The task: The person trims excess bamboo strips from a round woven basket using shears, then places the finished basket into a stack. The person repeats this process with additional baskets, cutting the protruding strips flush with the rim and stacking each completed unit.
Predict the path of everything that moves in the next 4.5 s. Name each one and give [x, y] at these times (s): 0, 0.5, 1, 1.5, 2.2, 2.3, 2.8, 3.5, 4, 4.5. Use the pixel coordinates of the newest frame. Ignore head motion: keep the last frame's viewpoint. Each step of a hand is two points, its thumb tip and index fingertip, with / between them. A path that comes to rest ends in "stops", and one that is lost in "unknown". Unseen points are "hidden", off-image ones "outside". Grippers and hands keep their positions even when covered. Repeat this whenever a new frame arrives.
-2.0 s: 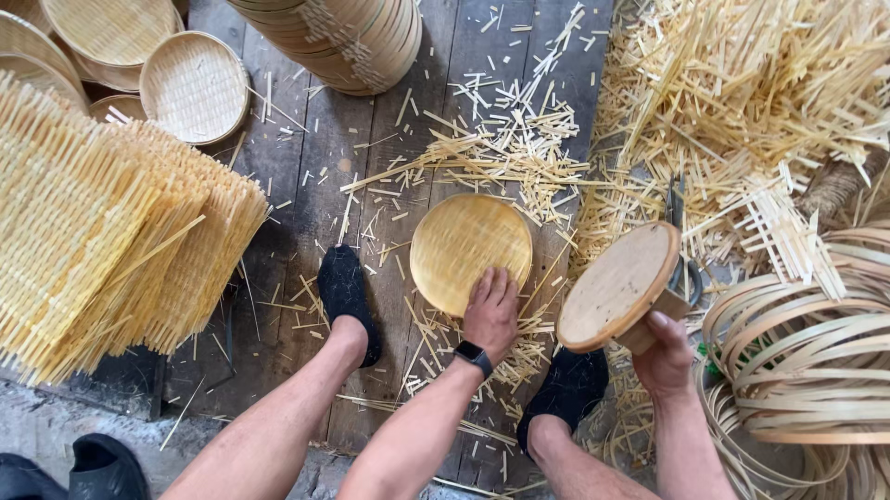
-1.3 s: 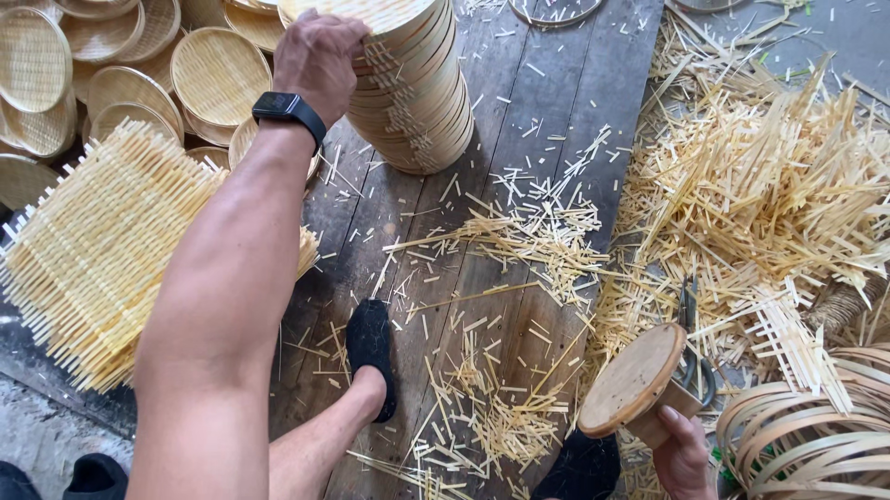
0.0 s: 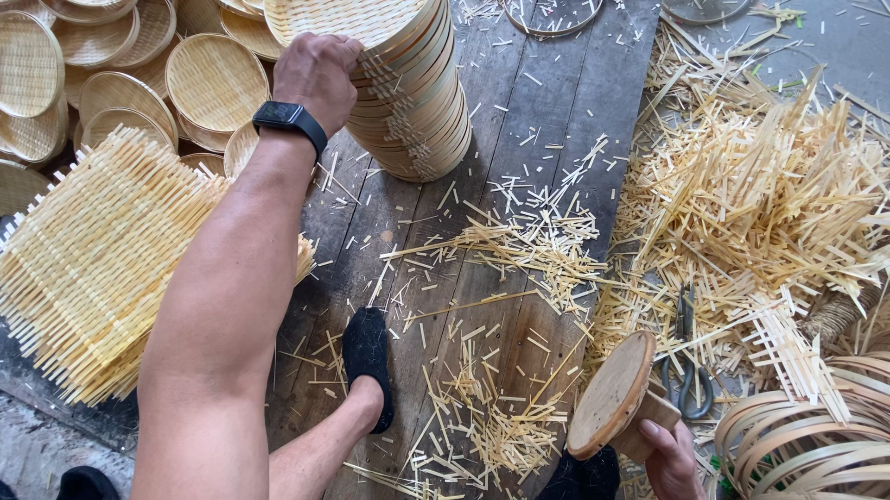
round woven bamboo basket: [345, 12] [361, 24] hidden hidden hidden hidden hidden hidden hidden hidden
round wooden mold with handle: [613, 396] [562, 347] [568, 362] [543, 334] hidden hidden hidden hidden hidden hidden
woven bamboo mat: [100, 257] [100, 257] [114, 260] [208, 270] [534, 378] [544, 367] [542, 340] [553, 340] stops
woven bamboo mat: hidden hidden hidden [301, 277] [282, 267] [282, 267] [282, 267] [362, 264] [344, 241] [310, 277]
thin bamboo hoop: hidden hidden hidden hidden hidden hidden hidden hidden outside [657, 435]
left hand: [329, 61]/[352, 66] [379, 251]/[353, 181] [156, 319]/[132, 292] [255, 287]/[254, 302] [500, 445]/[504, 426] [507, 437]/[513, 423] [479, 327]/[469, 314] [417, 275]/[386, 250] [345, 269]/[324, 252] [574, 337]/[586, 360]
right hand: [653, 424]/[639, 394] [594, 377]/[576, 348] [598, 390]/[598, 380] [606, 391]/[594, 386] [652, 390]/[602, 374] [594, 382]/[597, 366] [592, 362]/[608, 357] outside outside [763, 400]/[726, 400]

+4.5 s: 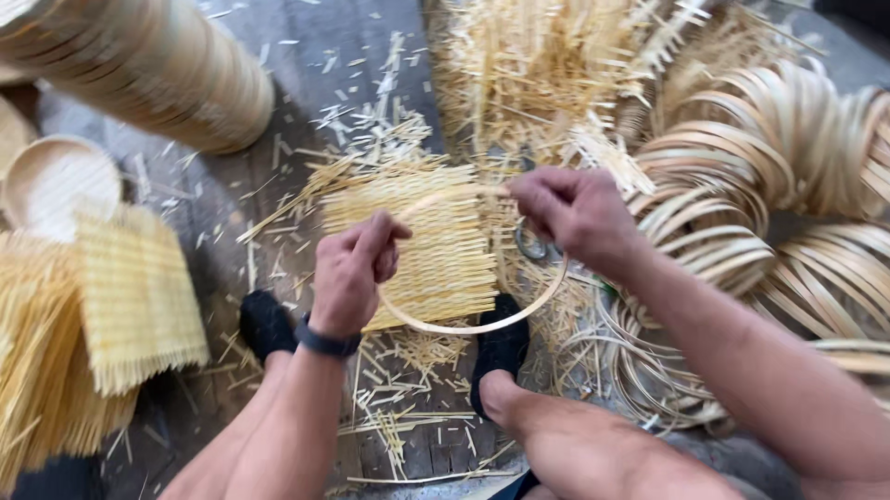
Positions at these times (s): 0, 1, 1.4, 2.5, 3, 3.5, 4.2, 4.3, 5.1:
woven bamboo mat: [410, 247] [410, 247] [410, 247] [410, 247] [420, 228] [423, 246] [412, 244] stops
thin bamboo hoop: [473, 258] [410, 256] [410, 256] [411, 255] [415, 245] [426, 249] [414, 249] [416, 245] [411, 240]
left hand: [373, 214]/[402, 232] [349, 263]/[344, 250] [352, 260]/[348, 255] [364, 235]/[356, 228] [399, 189]/[398, 183] [408, 189]/[399, 211] [403, 188]/[403, 190] [406, 187]/[405, 197] [412, 204]/[400, 187]
right hand: [521, 186]/[508, 204] [463, 238]/[467, 231] [463, 238]/[468, 230] [422, 261]/[434, 216] [404, 297]/[389, 257] [424, 192]/[423, 195] [433, 188]/[450, 196] [432, 188]/[451, 193] [528, 152]/[542, 173]

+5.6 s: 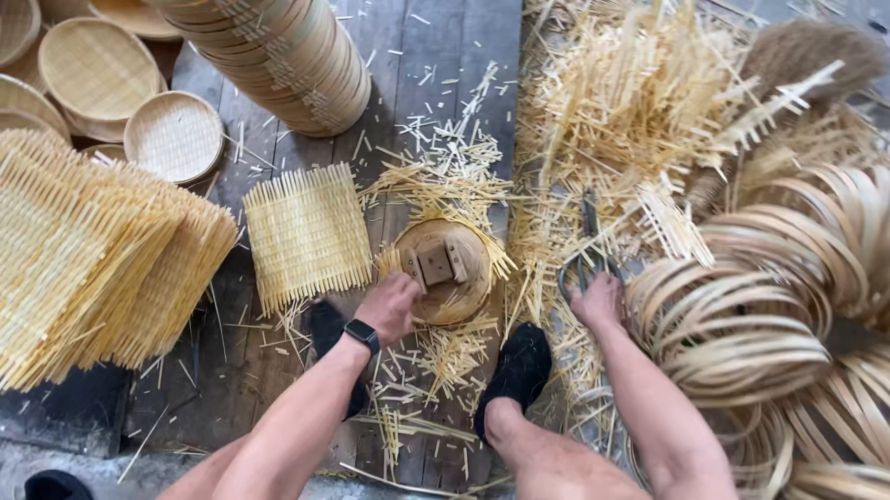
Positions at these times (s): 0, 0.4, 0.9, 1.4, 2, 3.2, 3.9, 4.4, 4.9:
round wooden mold with handle: [442, 269] [459, 252] [461, 251] [465, 253] [478, 269] [472, 273] [465, 268] stops
woven bamboo mat: [445, 269] [459, 251] [461, 250] [464, 252] [476, 268] [470, 272] [462, 267] stops
thin bamboo hoop: [442, 269] [459, 252] [461, 251] [465, 253] [476, 269] [470, 273] [462, 268] stops
large metal shears: [590, 253] [586, 269] [569, 269] [547, 276] [547, 264] [539, 262] [529, 257] [529, 255] [535, 263]
left hand: [411, 307]/[416, 293] [480, 264]/[461, 222] [483, 274]/[476, 232] [492, 272]/[439, 227] [480, 299]/[478, 230] [470, 306]/[493, 242] [490, 292]/[443, 238] [479, 309]/[470, 236] [471, 313]/[479, 236]
right hand: [572, 291]/[598, 276] [579, 290]/[573, 288] [530, 278]/[536, 289] [540, 292]/[574, 284] [566, 269]/[582, 271] [563, 261]/[574, 259] [539, 275]/[566, 255] [549, 269]/[568, 251] [560, 264]/[566, 257]

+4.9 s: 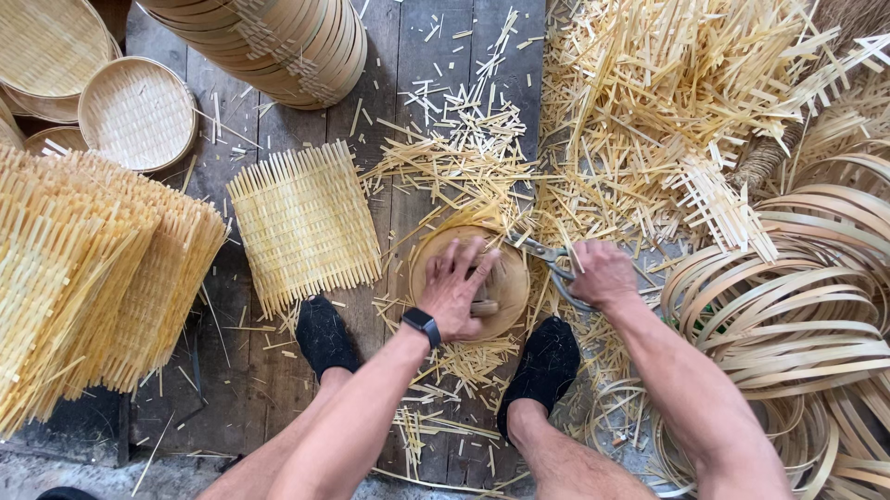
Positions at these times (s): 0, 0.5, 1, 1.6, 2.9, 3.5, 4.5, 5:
large metal shears: [549, 258] [557, 256] [562, 255] [557, 263] [659, 177] [585, 228] stops
left hand: [481, 322]/[489, 239] [481, 301]/[486, 239] [472, 309]/[505, 264] [478, 313]/[506, 262] [476, 248]/[468, 218] [508, 240]/[500, 234] [436, 265]/[425, 262] [439, 299]/[451, 300]
right hand: [577, 261]/[584, 252] [571, 264]/[591, 256] [580, 272]/[596, 257] [582, 275]/[591, 272] [662, 204]/[676, 215] [529, 278]/[532, 279] [526, 297]/[529, 298] [519, 301]/[514, 306]

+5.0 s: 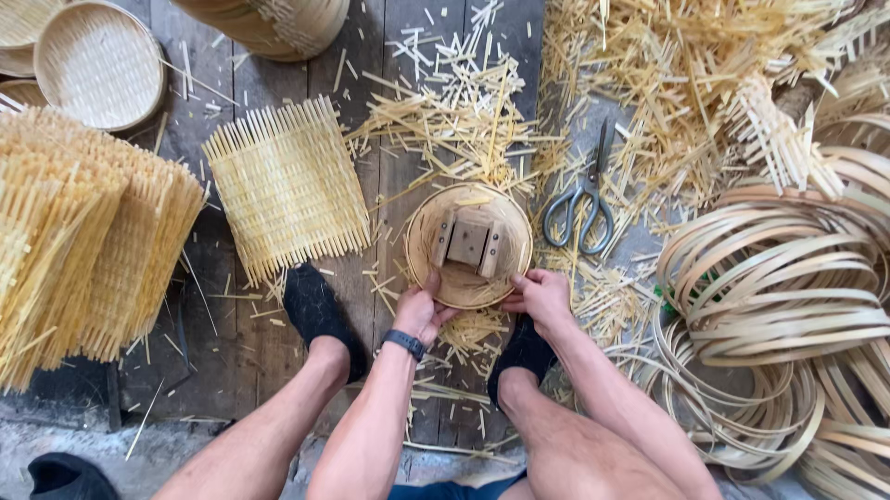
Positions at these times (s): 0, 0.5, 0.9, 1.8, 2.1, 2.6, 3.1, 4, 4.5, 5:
round wooden mold with handle: [469, 244] [495, 246] [491, 240] [485, 265] [471, 294] hidden hidden [433, 249] stops
woven bamboo mat: [469, 246] [487, 233] [488, 223] [382, 217] [407, 230] [440, 259] [440, 267] [488, 316] [495, 335] [495, 337]
thin bamboo hoop: [469, 246] [487, 233] [488, 223] [382, 217] [407, 230] [440, 259] [440, 267] [488, 316] [495, 335] [495, 337]
left hand: [433, 272]/[446, 274] [452, 273]/[447, 250] [467, 230]/[468, 209] [297, 171]/[312, 204] [335, 174]/[357, 195] [418, 184]/[415, 177] [376, 254]/[371, 243] [466, 259]/[472, 241] [471, 261]/[461, 233] [466, 262]/[461, 245]
right hand: [514, 275]/[509, 280] [510, 263]/[505, 242] [481, 258]/[481, 236] [571, 269]/[548, 248] [520, 283]/[523, 262] [507, 255]/[508, 241] [501, 286]/[507, 270] [492, 256]/[476, 244] [494, 264]/[482, 261] [500, 265]/[491, 269]

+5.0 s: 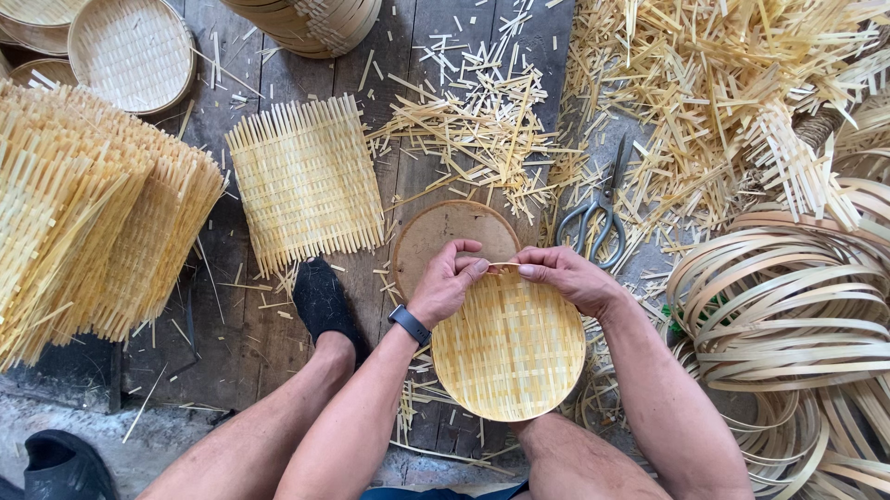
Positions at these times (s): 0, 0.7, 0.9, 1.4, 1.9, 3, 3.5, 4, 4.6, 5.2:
woven bamboo mat: [508, 343] [509, 344] [508, 342] [509, 344] [506, 346] [462, 254] stops
thin bamboo hoop: [508, 343] [509, 342] [508, 342] [509, 343] [506, 346] [462, 254] stops
left hand: [482, 265]/[478, 248] [487, 263]/[482, 246] [481, 265]/[472, 243] [468, 274]/[477, 255] [462, 278]/[476, 260] [389, 254]/[391, 252] [384, 260]/[392, 253] [376, 246]/[384, 241] [381, 240]/[390, 238] [383, 240]/[386, 229]
right hand: [518, 270]/[507, 274] [524, 271]/[507, 243] [522, 270]/[508, 252] [522, 270]/[503, 256] [520, 265]/[502, 256] [531, 264]/[530, 249] [531, 258]/[529, 244] stops

